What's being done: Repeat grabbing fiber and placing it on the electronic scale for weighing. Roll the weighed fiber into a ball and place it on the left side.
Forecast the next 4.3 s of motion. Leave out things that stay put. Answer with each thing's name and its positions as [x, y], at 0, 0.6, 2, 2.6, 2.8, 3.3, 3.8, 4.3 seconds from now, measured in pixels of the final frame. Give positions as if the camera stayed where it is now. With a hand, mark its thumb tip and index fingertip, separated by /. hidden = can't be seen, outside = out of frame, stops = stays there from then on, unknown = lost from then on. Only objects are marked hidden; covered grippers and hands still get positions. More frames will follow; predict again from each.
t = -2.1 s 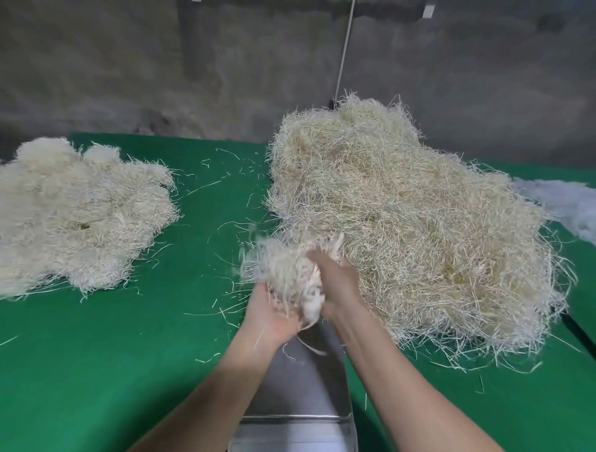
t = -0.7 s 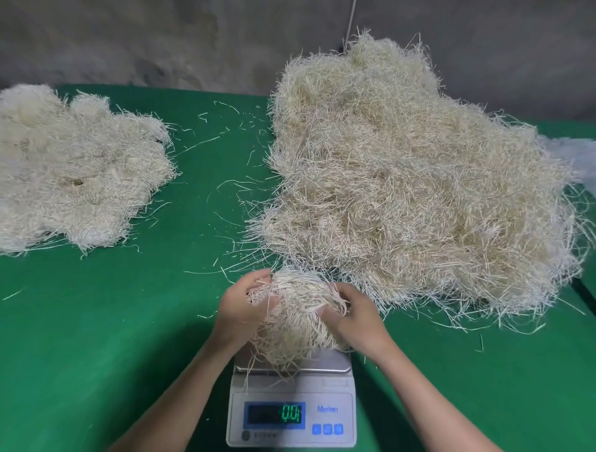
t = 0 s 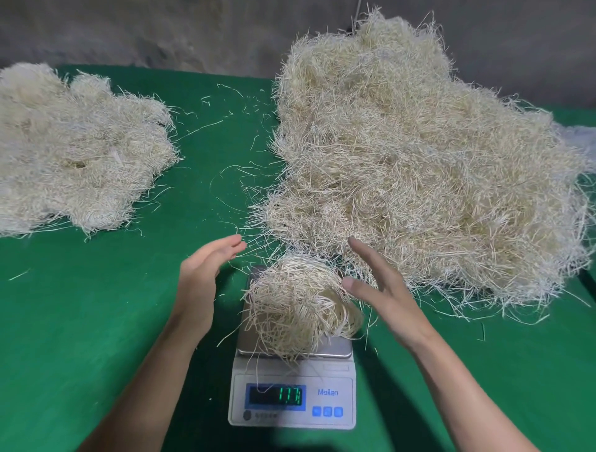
bundle of pale fiber: [298, 308] [298, 308] [286, 253] [304, 213] [335, 243] [341, 209] [316, 224] [337, 216]
left hand: [230, 250]/[247, 236] [238, 250]/[256, 238] [276, 198]/[309, 224] [293, 173]/[315, 184] [325, 189]/[347, 205] [300, 192]/[338, 211] [307, 192]/[324, 193] [294, 174]/[306, 181]
right hand: [341, 283]/[342, 234] [339, 282]/[341, 239] [317, 270]/[288, 230] [306, 198]/[299, 160] [313, 168]/[338, 133] [365, 173]/[363, 174] [309, 212]/[311, 163] [355, 178]/[344, 191]

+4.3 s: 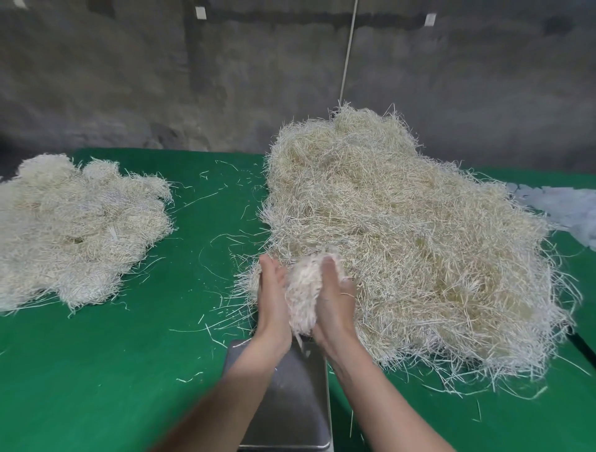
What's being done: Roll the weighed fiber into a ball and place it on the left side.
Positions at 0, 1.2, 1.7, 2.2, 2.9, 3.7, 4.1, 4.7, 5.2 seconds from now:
bundle of pale fiber: [304, 293] [278, 299] [301, 304] [290, 288] [301, 309] [315, 297] [312, 302] [324, 307] [320, 294]
left hand: [262, 254]/[279, 256] [271, 262]/[283, 273] unknown
right hand: [319, 256]/[314, 266] [272, 337]/[281, 287] [285, 270]/[275, 263] [287, 299]/[290, 258] [292, 264]/[304, 236] [328, 252]/[324, 269] [332, 275]/[316, 283] [326, 249]/[327, 241] [335, 260]/[322, 272]

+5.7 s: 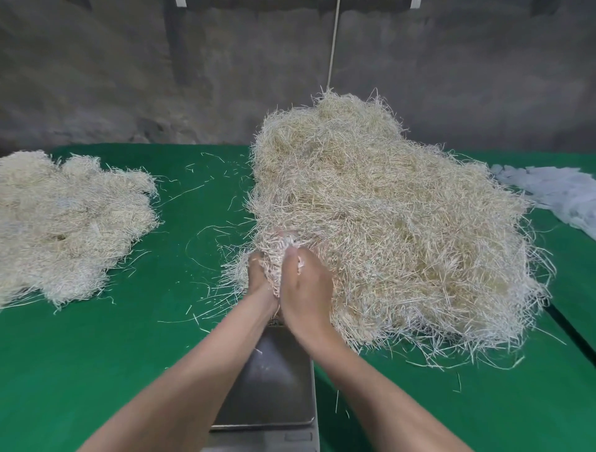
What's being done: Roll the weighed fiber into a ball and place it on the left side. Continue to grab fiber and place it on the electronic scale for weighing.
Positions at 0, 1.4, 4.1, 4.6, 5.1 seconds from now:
bundle of pale fiber: [277, 268] [294, 287] hidden [90, 251] hidden
left hand: [276, 249]/[288, 261] [251, 239]/[259, 245] unknown
right hand: [292, 245]/[281, 269] [321, 251]/[338, 256] unknown

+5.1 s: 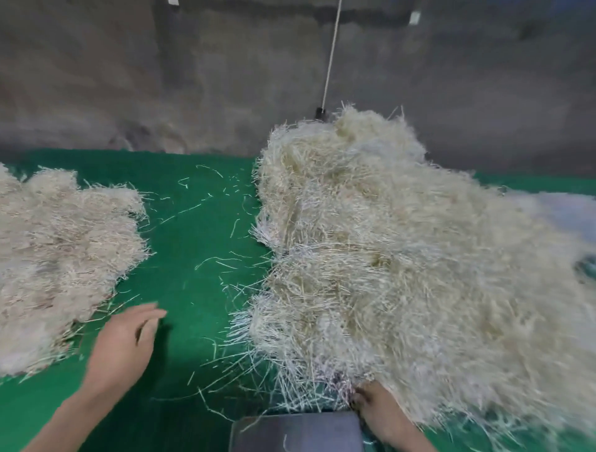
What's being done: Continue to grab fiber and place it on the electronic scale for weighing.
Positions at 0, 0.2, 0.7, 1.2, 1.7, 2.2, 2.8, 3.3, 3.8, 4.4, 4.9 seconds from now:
bundle of pale fiber: hidden hidden hidden [423, 245] [431, 216] [441, 201] [427, 206] [407, 216] [435, 215] [407, 224] [442, 218]

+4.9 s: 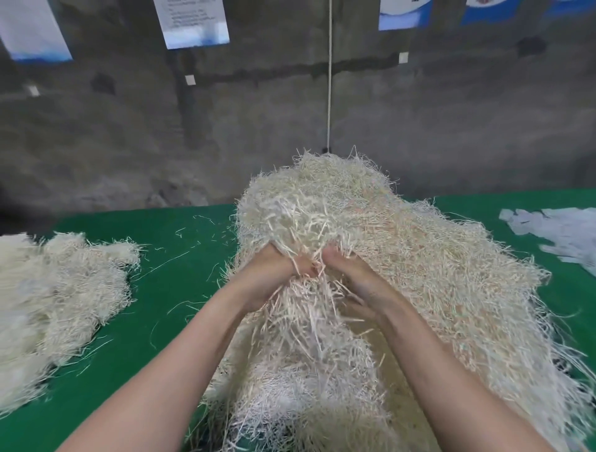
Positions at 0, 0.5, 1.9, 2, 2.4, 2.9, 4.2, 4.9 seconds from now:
bundle of pale fiber: [303, 261] [322, 276] [317, 243] [304, 208] [297, 213] [319, 320] [246, 249] [238, 316]
left hand: [323, 278]/[323, 275] [310, 253]/[278, 220] [314, 237]/[324, 236] [303, 210]/[313, 212] [303, 203]/[302, 208] [320, 326]/[300, 305] [240, 263]/[241, 259] [228, 313]/[229, 251]
right hand: [310, 257]/[318, 249] [331, 252]/[335, 251] [351, 336]/[359, 307] [362, 350]/[372, 324] [293, 313]/[314, 246] [345, 274]/[334, 262] [319, 332]/[308, 300] [213, 264]/[256, 254]

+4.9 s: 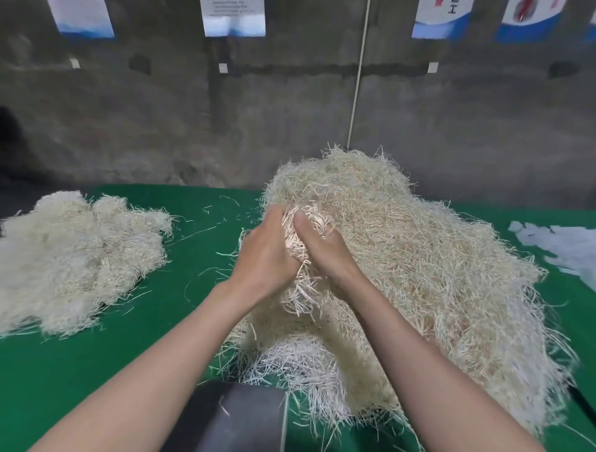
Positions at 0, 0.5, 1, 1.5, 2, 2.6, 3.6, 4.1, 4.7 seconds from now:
bundle of pale fiber: [300, 253] [223, 302] [193, 352] [192, 423] [215, 400] [199, 431] [189, 439] stops
left hand: [285, 256]/[292, 208] [192, 279]/[192, 266] [193, 303]/[229, 330] [210, 394]/[223, 367] [201, 373]/[214, 332] [177, 409]/[189, 362] [151, 379]/[154, 372] [150, 381]/[154, 374] [158, 382]/[166, 372]
right hand: [288, 212]/[305, 217] [223, 273]/[273, 253] [220, 383]/[198, 347] [199, 348]/[207, 326] [226, 392]/[268, 352] [237, 416]/[256, 374] [237, 392]/[244, 365] [242, 391]/[247, 365] [202, 423]/[234, 341]

